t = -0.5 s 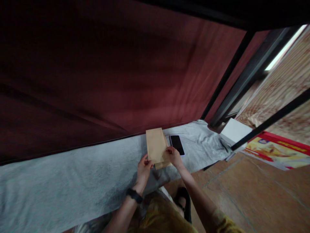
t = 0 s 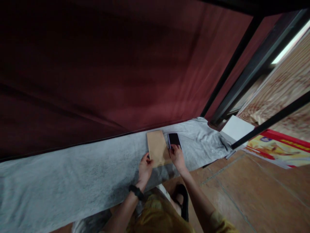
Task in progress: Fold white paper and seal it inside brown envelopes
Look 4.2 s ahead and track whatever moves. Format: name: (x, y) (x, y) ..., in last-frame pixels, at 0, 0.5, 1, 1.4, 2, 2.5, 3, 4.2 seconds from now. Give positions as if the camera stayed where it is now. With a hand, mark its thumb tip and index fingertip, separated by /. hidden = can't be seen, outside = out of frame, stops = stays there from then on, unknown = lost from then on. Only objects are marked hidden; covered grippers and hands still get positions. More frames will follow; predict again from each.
smartphone in purple case: (175, 143) (175, 143) (159, 160) (137, 182) (115, 206) (111, 206) (107, 204) (110, 204)
left hand: (154, 161)/(151, 154) (152, 164)/(151, 155) (142, 177)/(142, 170) (125, 189)/(140, 180) (104, 207)/(124, 201) (100, 205)/(119, 202) (97, 205)/(114, 198) (103, 204)/(117, 197)
right hand: (172, 150)/(171, 146) (171, 148)/(181, 141) unknown

